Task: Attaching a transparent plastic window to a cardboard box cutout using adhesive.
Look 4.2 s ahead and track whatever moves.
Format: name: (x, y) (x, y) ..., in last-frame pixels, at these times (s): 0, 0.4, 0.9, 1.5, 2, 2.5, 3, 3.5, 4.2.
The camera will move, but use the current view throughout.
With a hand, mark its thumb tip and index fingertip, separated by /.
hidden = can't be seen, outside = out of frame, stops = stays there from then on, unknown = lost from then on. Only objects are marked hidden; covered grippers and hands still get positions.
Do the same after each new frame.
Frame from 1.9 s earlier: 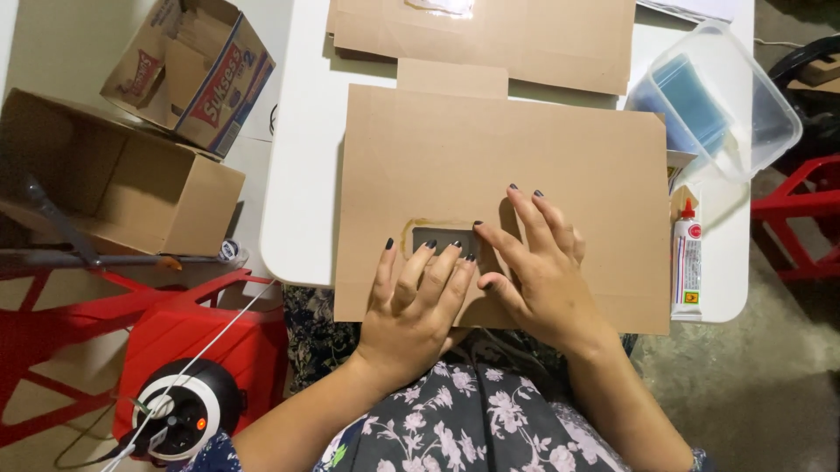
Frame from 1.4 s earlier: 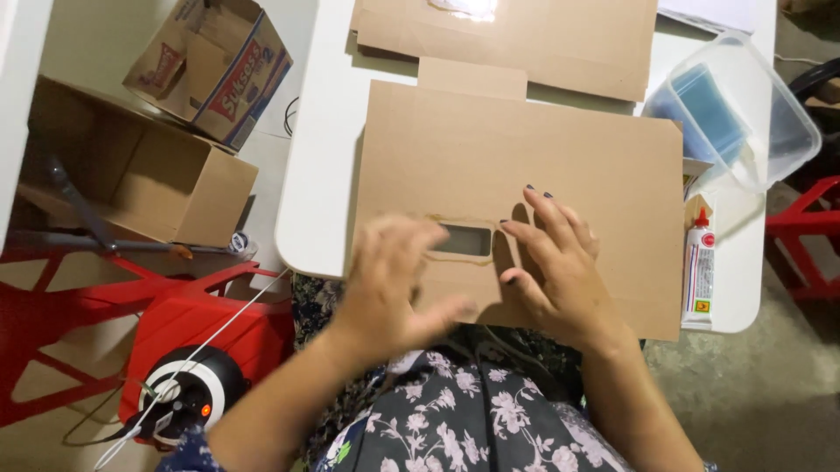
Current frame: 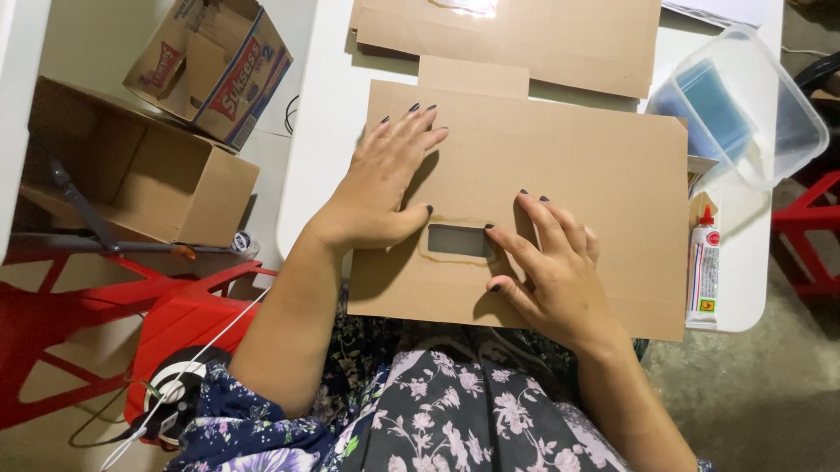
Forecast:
left hand: (424, 209)/(449, 135) (437, 217)/(451, 136) (422, 208)/(450, 138) (445, 215)/(450, 136) (442, 214)/(450, 135) (435, 216)/(451, 139) (423, 207)/(449, 138) (437, 203)/(445, 128) (455, 220)/(461, 141)

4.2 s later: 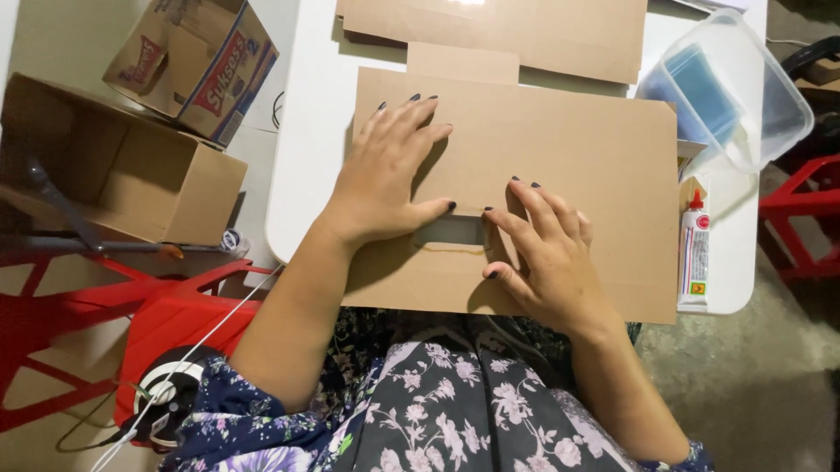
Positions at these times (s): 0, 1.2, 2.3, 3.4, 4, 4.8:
left hand: (446, 209)/(451, 128) (427, 194)/(453, 152) (438, 203)/(453, 134) (436, 178)/(447, 140) (444, 260)/(453, 240) (469, 295)/(465, 246)
right hand: (481, 270)/(489, 212) (438, 279)/(442, 215) (496, 291)/(491, 235) (522, 250)/(532, 245) (482, 305)/(484, 254) (474, 307)/(472, 254)

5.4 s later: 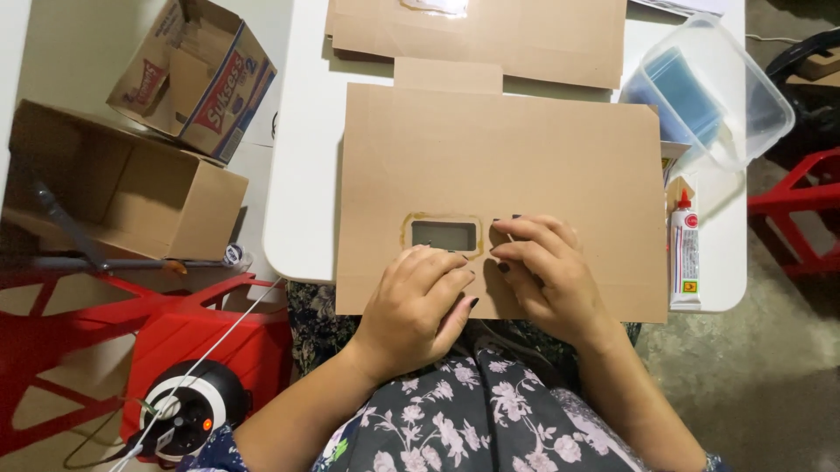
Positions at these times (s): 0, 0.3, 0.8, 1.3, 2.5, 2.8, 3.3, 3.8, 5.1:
left hand: (474, 297)/(476, 270) (483, 305)/(479, 270) (487, 314)/(482, 276) (489, 313)/(481, 278) (475, 278)/(466, 239) (475, 281)/(464, 232) (476, 281)/(463, 230) (476, 278)/(461, 236) (470, 289)/(455, 224)
right hand: (500, 263)/(494, 254) (492, 269)/(484, 249) (490, 278)/(482, 249) (496, 264)/(482, 240) (502, 254)/(488, 226) (491, 262)/(483, 227) (489, 274)/(483, 255) (487, 269)/(485, 226) (491, 273)/(485, 251)

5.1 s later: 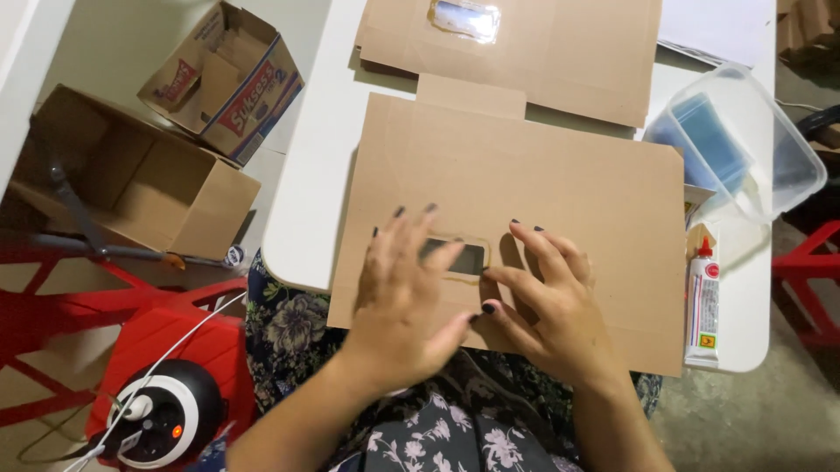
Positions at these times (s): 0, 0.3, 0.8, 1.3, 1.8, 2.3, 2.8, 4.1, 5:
left hand: (469, 315)/(460, 244) (413, 217)/(411, 150) (407, 226)/(419, 157) (413, 220)/(417, 154) (425, 215)/(420, 150) (430, 219)/(419, 150) (433, 221)/(419, 148) (373, 237)/(342, 167) (348, 228)/(344, 195)
right hand: (493, 300)/(488, 276) (489, 300)/(493, 256) (489, 299)/(493, 255) (487, 301)/(495, 251) (480, 307)/(491, 246) (479, 312)/(492, 247) (473, 330)/(475, 283) (642, 298)/(679, 266) (709, 302)/(723, 291)

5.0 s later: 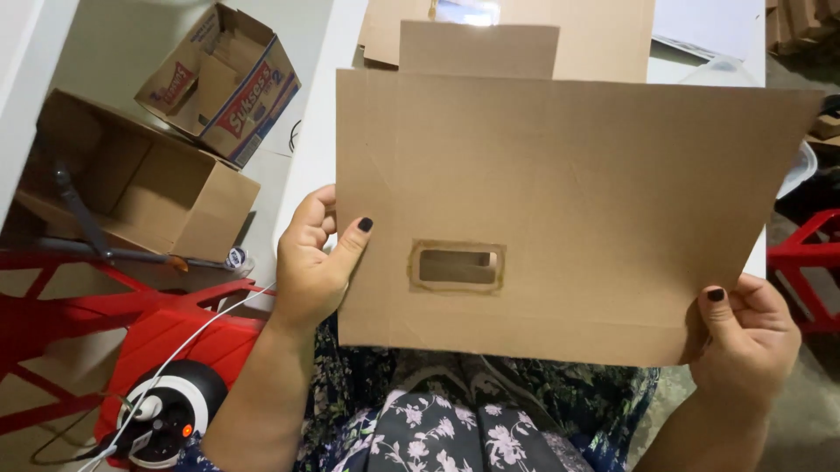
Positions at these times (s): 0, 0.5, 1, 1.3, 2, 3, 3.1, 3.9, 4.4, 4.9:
brown cardboard sheet with glued plastic window: (541, 218) (636, 62) (538, 10) (524, 26) (531, 48) stops
white Castol glue tube with red nozzle: (704, 278) (704, 278) (704, 278) (704, 278) (704, 278) (701, 303) (714, 307) (725, 266) (627, 198) (595, 221)
left hand: (365, 222)/(359, 190) (351, 196)/(344, 167) (369, 201)/(362, 168) (368, 203)/(362, 170) (368, 203)/(359, 172) (369, 205)/(360, 174) (371, 202)/(362, 171) (372, 202)/(363, 171) (376, 198)/(365, 168) (377, 198)/(368, 159)
right hand: (712, 288)/(725, 276) (809, 130)/(833, 123) (680, 23)/(683, 18) (667, 61)/(675, 47) (697, 292)/(726, 264) (715, 303)/(702, 278) (730, 271)/(673, 314) (727, 282)/(697, 248) (575, 206)/(557, 208) (549, 222)/(537, 219)

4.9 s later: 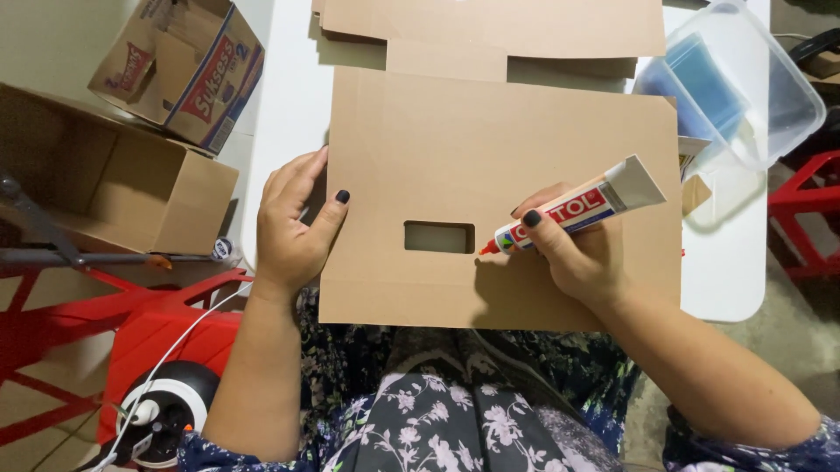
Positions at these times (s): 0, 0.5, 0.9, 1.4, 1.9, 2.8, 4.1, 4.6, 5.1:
white Castol glue tube with red nozzle: (575, 211) (589, 209) (578, 205) (576, 224) (571, 228) (569, 228) (527, 195) (486, 194) (454, 193)
right hand: (528, 210)/(515, 206) (536, 208)/(524, 208) (530, 206)/(518, 208) (524, 223)/(515, 224) (516, 226)/(509, 225) (517, 219)/(512, 214) (476, 197)/(475, 191) (436, 196)/(435, 194) (408, 198)/(408, 196)

